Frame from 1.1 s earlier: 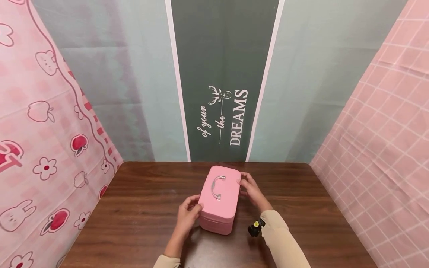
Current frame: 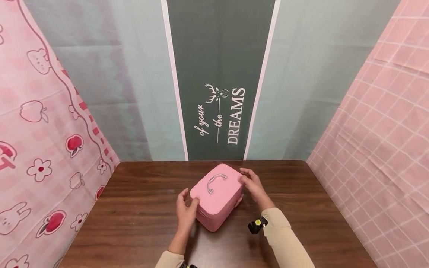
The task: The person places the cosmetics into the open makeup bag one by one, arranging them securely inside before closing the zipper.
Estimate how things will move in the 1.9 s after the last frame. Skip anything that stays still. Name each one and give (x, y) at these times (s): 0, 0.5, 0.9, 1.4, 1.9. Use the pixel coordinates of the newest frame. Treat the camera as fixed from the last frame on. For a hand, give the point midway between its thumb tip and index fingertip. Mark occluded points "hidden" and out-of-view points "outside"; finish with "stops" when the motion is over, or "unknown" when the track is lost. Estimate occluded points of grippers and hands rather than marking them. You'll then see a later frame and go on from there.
left hand: (195, 196) (200, 202) (197, 194) (198, 186) (199, 184)
right hand: (244, 176) (240, 173) (246, 180) (249, 186) (250, 189)

